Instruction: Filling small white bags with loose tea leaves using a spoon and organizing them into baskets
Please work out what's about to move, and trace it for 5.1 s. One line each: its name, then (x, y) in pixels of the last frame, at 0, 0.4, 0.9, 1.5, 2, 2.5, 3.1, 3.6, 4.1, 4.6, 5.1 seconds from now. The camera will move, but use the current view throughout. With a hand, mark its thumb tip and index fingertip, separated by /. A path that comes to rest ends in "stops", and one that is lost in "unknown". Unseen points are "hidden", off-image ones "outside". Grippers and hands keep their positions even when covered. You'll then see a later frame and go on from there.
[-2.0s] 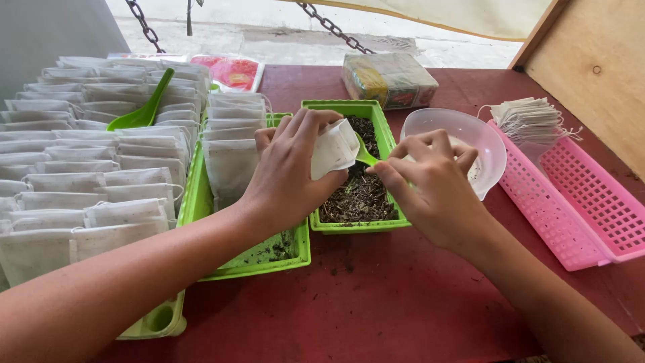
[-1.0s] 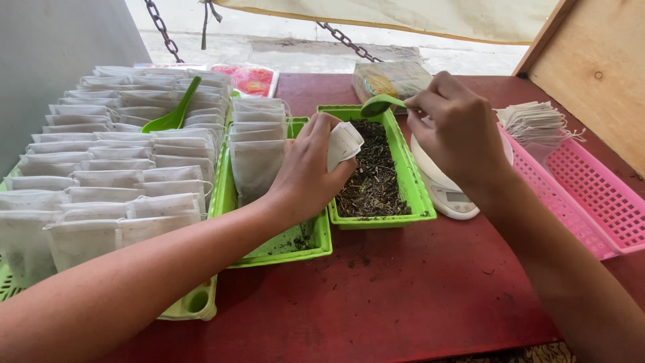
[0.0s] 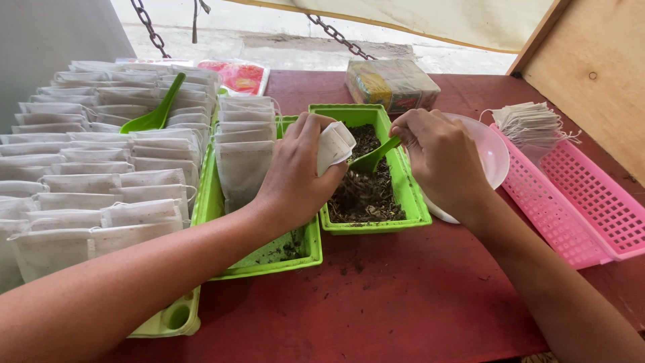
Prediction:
white drawstring tea bag: (335, 146) (335, 147) (336, 149) (337, 150) (336, 151) (335, 151) (337, 150) (341, 167) (345, 175) (338, 162) (331, 160)
green plastic spoon: (376, 156) (373, 169) (372, 172) (367, 172) (368, 174) (373, 179) (383, 166) (412, 145) (398, 147) (385, 140) (369, 144)
left hand: (338, 162)/(334, 130) (337, 163)/(337, 132) (338, 166)/(342, 130) (337, 167)/(343, 127) (338, 168)/(344, 127) (339, 167)/(344, 127) (340, 166)/(344, 126) (350, 181)/(354, 156) (361, 194)/(359, 156) (361, 177)/(351, 140) (351, 172)/(354, 138)
right hand: (392, 130)/(394, 132) (384, 137)/(387, 150) (387, 137)/(383, 150) (382, 139)/(382, 151) (383, 142)/(377, 150) (389, 147)/(375, 143) (404, 134)/(390, 132) (445, 100)/(438, 105) (424, 107)/(412, 109) (399, 129)/(407, 117) (380, 146)/(396, 149)

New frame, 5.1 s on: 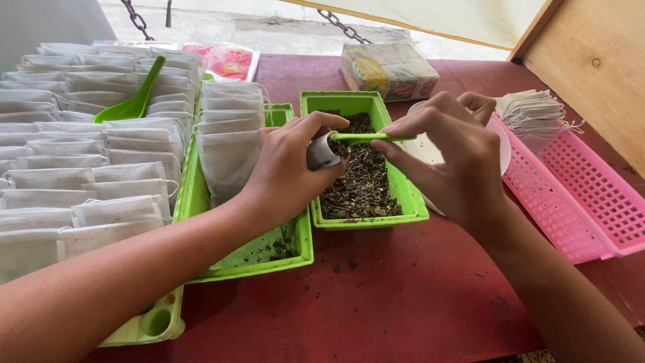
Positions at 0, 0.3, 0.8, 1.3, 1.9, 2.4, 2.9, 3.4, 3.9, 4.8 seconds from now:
white drawstring tea bag: (322, 152) (327, 148) (322, 145) (321, 137) (330, 157) (356, 111) (378, 113) (380, 110) (371, 113) (358, 129)
green plastic spoon: (361, 137) (355, 141) (369, 111) (393, 99) (371, 161) stops
left hand: (344, 164)/(346, 129) (351, 159)/(355, 125) (350, 150)/(344, 127) (347, 136)/(353, 118) (319, 131)/(377, 111) (348, 144)/(349, 130) (357, 150)/(358, 133) (344, 143)/(349, 132) (349, 147)/(344, 133) (354, 150)/(343, 130)
right hand: (374, 137)/(392, 141) (370, 140)/(394, 156) (403, 109)/(420, 130) (415, 109)/(426, 109) (356, 171)/(350, 156) (372, 141)/(379, 141) (371, 145)/(369, 103) (367, 148)/(366, 114) (374, 129)/(363, 109) (371, 137)/(364, 132)

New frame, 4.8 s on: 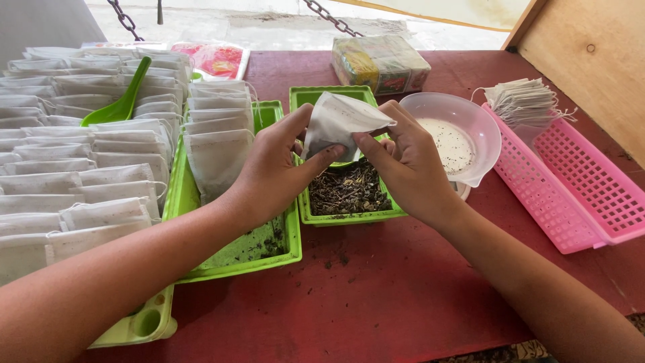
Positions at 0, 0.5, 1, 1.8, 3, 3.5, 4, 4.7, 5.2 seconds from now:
left hand: (340, 146)/(328, 127) (340, 146)/(333, 125) (343, 148)/(335, 132) (341, 145)/(336, 125) (328, 135)/(330, 127) (330, 139)/(329, 119) (331, 143)/(333, 120) (341, 151)/(333, 140) (338, 145)/(328, 139)
right hand: (357, 132)/(350, 128) (356, 133)/(350, 131) (355, 139)/(354, 139) (362, 133)/(357, 127) (358, 141)/(339, 133) (348, 143)/(334, 127) (347, 145)/(340, 135) (350, 142)/(340, 130) (346, 141)/(345, 134)

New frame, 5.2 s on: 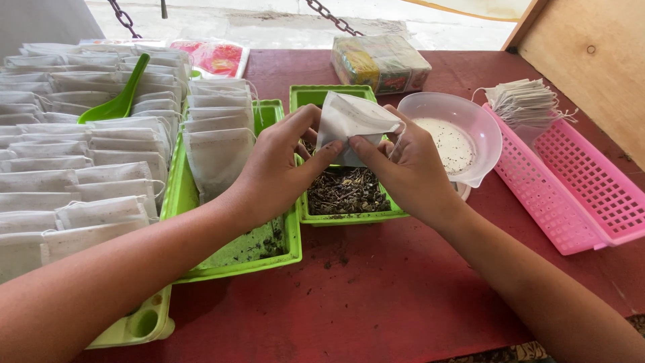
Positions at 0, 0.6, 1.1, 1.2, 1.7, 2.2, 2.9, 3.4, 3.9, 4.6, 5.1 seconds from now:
right hand: (347, 140)/(346, 133) (347, 142)/(351, 140) (349, 140)/(352, 143) (348, 141)/(352, 145) (349, 137)/(337, 125) (351, 137)/(337, 125) (358, 133)/(345, 134) (356, 135)/(340, 121) (346, 148)/(339, 131) (354, 140)/(348, 150) (351, 144)/(341, 143)

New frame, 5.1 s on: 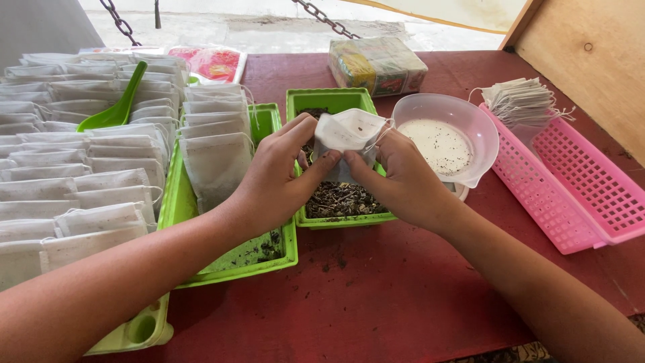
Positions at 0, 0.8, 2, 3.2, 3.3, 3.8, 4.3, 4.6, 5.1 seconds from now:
white drawstring tea bag: (348, 140) (346, 142) (349, 148) (338, 133) (339, 137) (339, 124) (343, 132) (345, 127) (345, 147)
left hand: (338, 148)/(321, 152) (336, 151)/(320, 153) (335, 151)/(322, 150) (326, 138)/(330, 122) (323, 144)/(324, 123) (328, 143)/(332, 122) (330, 146)/(331, 136) (332, 147)/(334, 109) (333, 145)/(333, 135)
right hand: (345, 147)/(336, 147) (361, 149)/(356, 155) (343, 147)/(344, 151) (351, 132)/(335, 117) (353, 132)/(335, 117) (349, 137)/(341, 126) (356, 138)/(344, 137) (364, 132)/(351, 122) (354, 145)/(354, 141)

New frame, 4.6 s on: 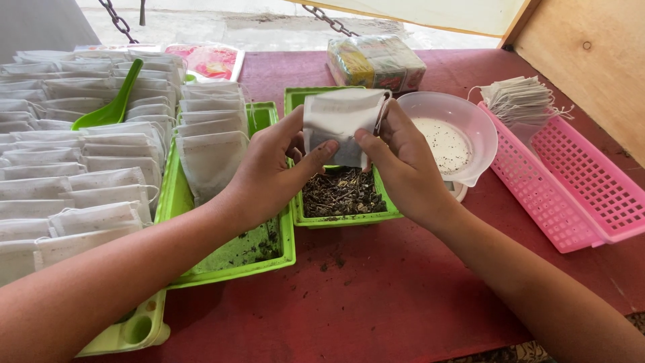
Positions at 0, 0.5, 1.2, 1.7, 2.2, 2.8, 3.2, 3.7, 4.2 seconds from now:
white drawstring tea bag: (343, 125) (343, 146) (348, 135) (341, 144) (330, 115) (344, 103) (343, 110) (345, 110) (331, 102)
left hand: (330, 145)/(332, 107) (330, 143)/(330, 133) (332, 151)/(324, 140) (327, 150)/(329, 141) (324, 137)/(332, 114) (333, 145)/(330, 132) (334, 149)/(334, 123) (337, 157)/(336, 125) (326, 147)/(329, 122)
right hand: (362, 130)/(349, 120) (352, 144)/(352, 139) (345, 147)/(337, 140) (359, 132)/(352, 138) (341, 148)/(332, 129) (348, 133)/(341, 131) (357, 135)/(346, 138) (368, 133)/(350, 125) (356, 148)/(350, 136)

